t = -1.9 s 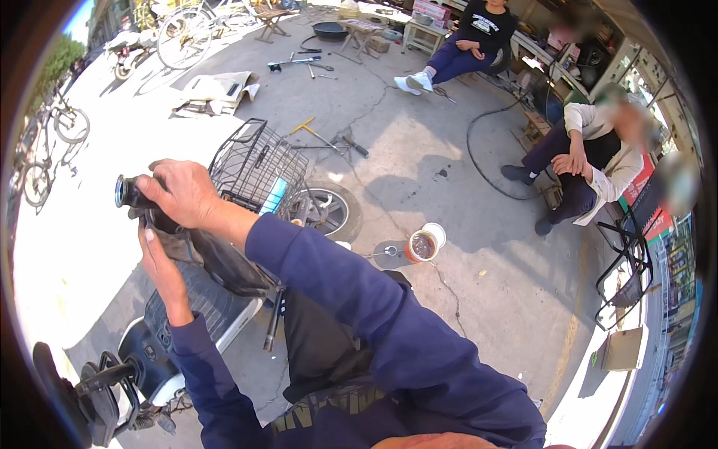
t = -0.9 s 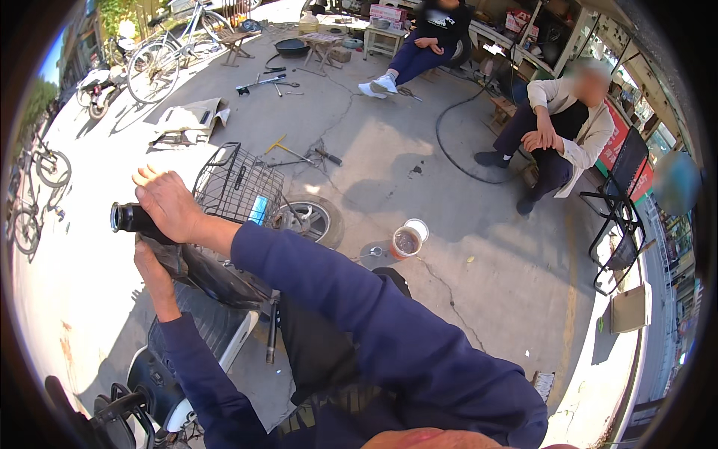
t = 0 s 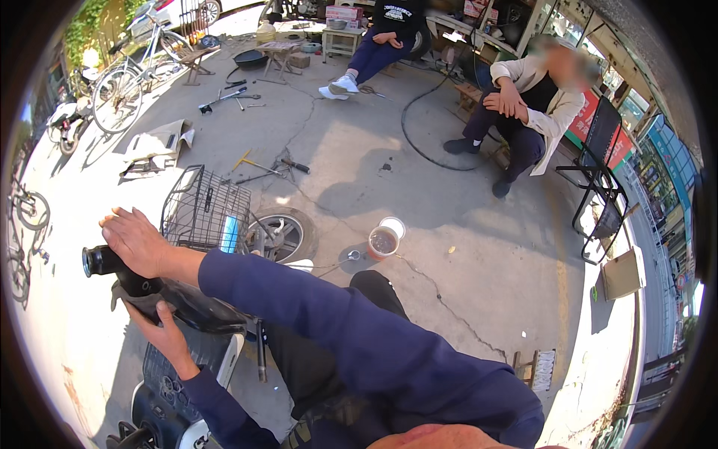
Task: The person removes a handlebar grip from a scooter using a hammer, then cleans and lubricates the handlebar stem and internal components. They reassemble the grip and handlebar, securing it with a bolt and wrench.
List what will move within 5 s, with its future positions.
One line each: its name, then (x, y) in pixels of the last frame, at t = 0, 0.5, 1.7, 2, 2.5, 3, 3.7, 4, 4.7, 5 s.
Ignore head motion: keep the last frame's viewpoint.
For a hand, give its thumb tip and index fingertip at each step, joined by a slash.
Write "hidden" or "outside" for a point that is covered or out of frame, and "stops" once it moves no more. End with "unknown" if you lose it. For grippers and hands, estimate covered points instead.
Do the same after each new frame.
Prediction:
dirty gray work-glove rag: (137, 302) (122, 283) (130, 311) (86, 259) (110, 244) (120, 278) (135, 315) (159, 319) (130, 297) (115, 270)
left hand: (158, 295)/(125, 291) (129, 263)/(120, 257) (102, 237)/(96, 245) (105, 256)/(94, 240) (125, 254)/(108, 245) (160, 266)/(139, 255) (156, 291)/(141, 297) (151, 285)/(144, 276) (148, 286)/(123, 288) (129, 265)/(109, 259)
right hand: (108, 233)/(107, 224) (115, 225)/(116, 199) (386, 277)/(399, 267) (400, 286)/(412, 279) (391, 279)/(401, 270) (397, 264)/(401, 256) (397, 279)/(403, 272) (399, 277)/(404, 271) (390, 262)/(395, 257) (383, 259)/(388, 252)

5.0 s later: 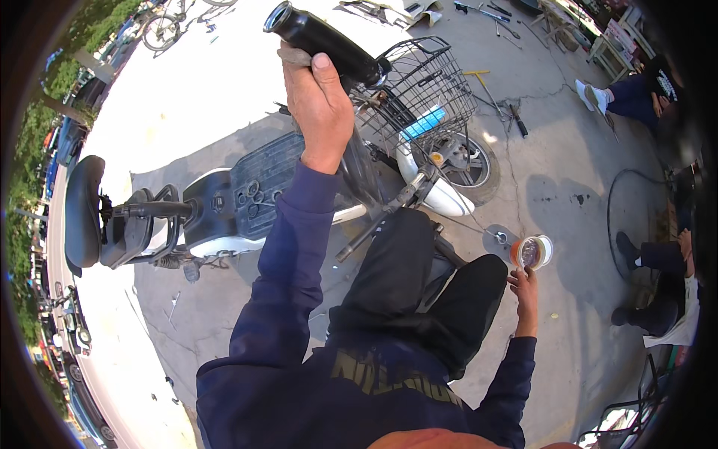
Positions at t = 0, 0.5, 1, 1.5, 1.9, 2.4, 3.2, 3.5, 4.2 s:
dirty gray work-glove rag: (295, 57) (286, 95) (326, 37) (363, 61) (306, 24) (189, 11) (276, 52) (339, 17) (322, 33)
left hand: (318, 63)/(296, 43) (356, 100)/(365, 61) (398, 86)/(371, 57) (381, 74)/(334, 43) (305, 30)/(297, 11) (270, 5)/(326, 8) (222, 15)/outside (357, 52)/(352, 27) (327, 61)/(322, 32)
right hand: (518, 267)/(523, 264) (509, 268)/(514, 266) (500, 255)/(506, 253) (505, 272)/(506, 269) (477, 249)/(459, 242) (526, 261)/(486, 230) (501, 243)/(467, 228) (498, 243)/(470, 228) (480, 234)/(460, 226)

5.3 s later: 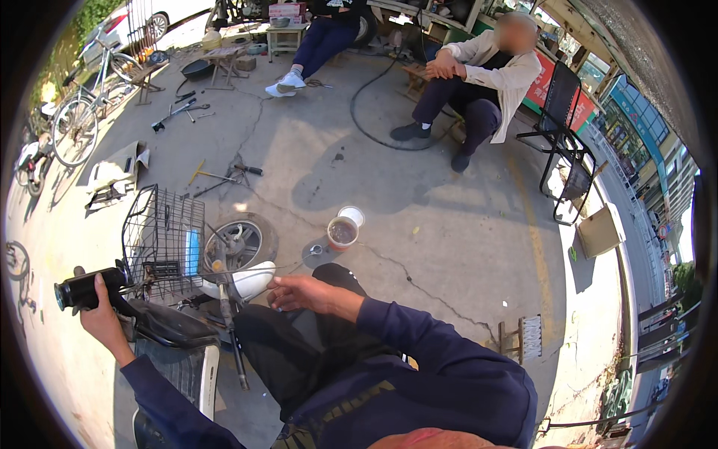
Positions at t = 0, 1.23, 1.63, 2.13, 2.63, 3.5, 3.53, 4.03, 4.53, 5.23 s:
dirty gray work-glove rag: (82, 275) (86, 270) (121, 332) (104, 344) (160, 298) (236, 245) (244, 247) hidden hidden hidden
caged ball bearing ring: hidden hidden hidden hidden hidden (177, 421) (177, 421) (177, 421) (177, 421) (174, 435)
left hand: (95, 276)/(84, 271) (98, 270)/(85, 266) (94, 272)/(85, 279) (62, 294)/(67, 312) (65, 315)/(67, 340) (221, 271)/(219, 271) (231, 270)/(230, 271) (313, 284)/(308, 284) (331, 294)/(329, 291) (326, 304)/(324, 300)
right hand: (276, 278)/(268, 289) (286, 263)/(280, 274) (339, 179)/(345, 183) (334, 147)/(331, 152) (233, 152)/(231, 159) (227, 219)/(220, 216) (229, 232)/(221, 229) (213, 198)/(194, 208) (186, 410)/(181, 411) (186, 427)/(184, 428)

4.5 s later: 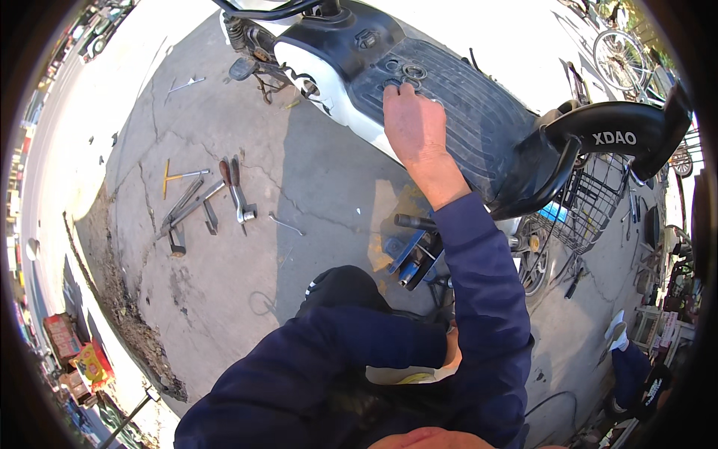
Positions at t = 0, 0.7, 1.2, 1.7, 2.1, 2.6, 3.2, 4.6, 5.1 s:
dirty gray work-glove rag: hidden hidden (457, 285) (441, 318) stops
caged ball bearing ring: (392, 85) (371, 68) (553, 254) (555, 327) (563, 330) (561, 323) (556, 322) hidden (536, 335)
left hand: (452, 363)/(454, 357) (446, 353)/(448, 349) (499, 327)/(495, 316) (535, 332)/(569, 303) (548, 326)/(573, 313) (544, 314)/(573, 309) (545, 319)/(566, 306) (524, 326)/(531, 300) (530, 330)/(540, 301)
right hand: (396, 109)/(397, 100) (373, 94)/(371, 89) (563, 262)/(550, 259) (562, 326)/(550, 323) (569, 332)/(558, 327) (551, 333)/(563, 325) (554, 334)/(561, 331) (477, 377)/(487, 362) (475, 375)/(482, 361)

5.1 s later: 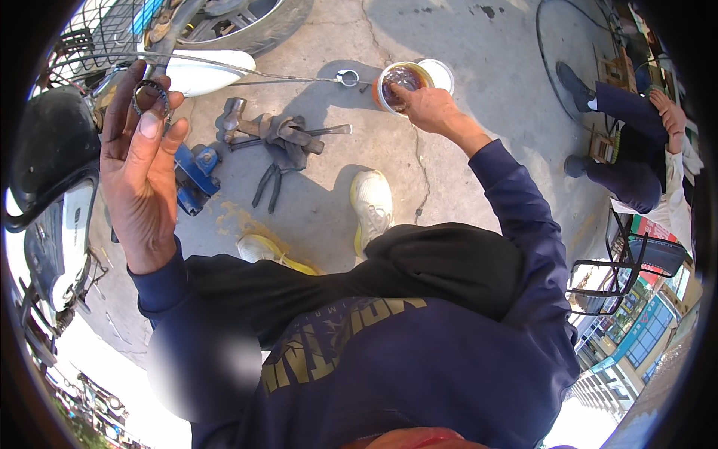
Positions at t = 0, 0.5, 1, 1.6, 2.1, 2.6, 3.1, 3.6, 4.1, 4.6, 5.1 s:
caged ball bearing ring: (151, 103) (150, 95) hidden hidden hidden (23, 212) (23, 208) (26, 196) (28, 193) (25, 188) hidden
right hand: (410, 106)/(395, 87) (442, 52)/(408, 52) unknown

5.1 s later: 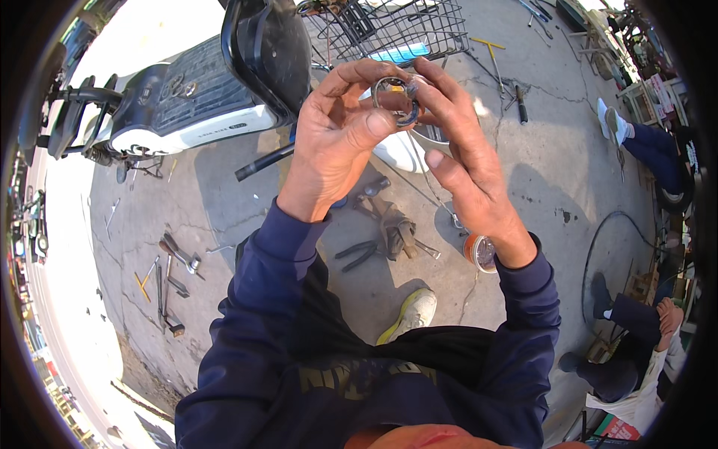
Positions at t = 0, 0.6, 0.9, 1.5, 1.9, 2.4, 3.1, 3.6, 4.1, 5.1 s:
caged ball bearing ring: (394, 101) (396, 99) (401, 100) (400, 97) (378, 114) (381, 99) (401, 109) (404, 110) (399, 109) (391, 104)
left hand: (379, 118)/(383, 59) (391, 125)/(379, 66) (402, 129)/(386, 68) (404, 123)/(381, 68) (395, 133)/(377, 87) (380, 121)/(376, 64) (411, 142)/(388, 72) (409, 138)/(395, 81) (405, 135)/(392, 84) (397, 133)/(378, 81)
right hand: (440, 156)/(410, 85) (446, 162)/(427, 89) (450, 187)/(425, 78) (435, 177)/(415, 71) (424, 191)/(393, 77) (461, 194)/(427, 94) (515, 98)/(403, 114) (523, 100)/(408, 113) (526, 131)/(415, 115) (463, 222)/(413, 109)

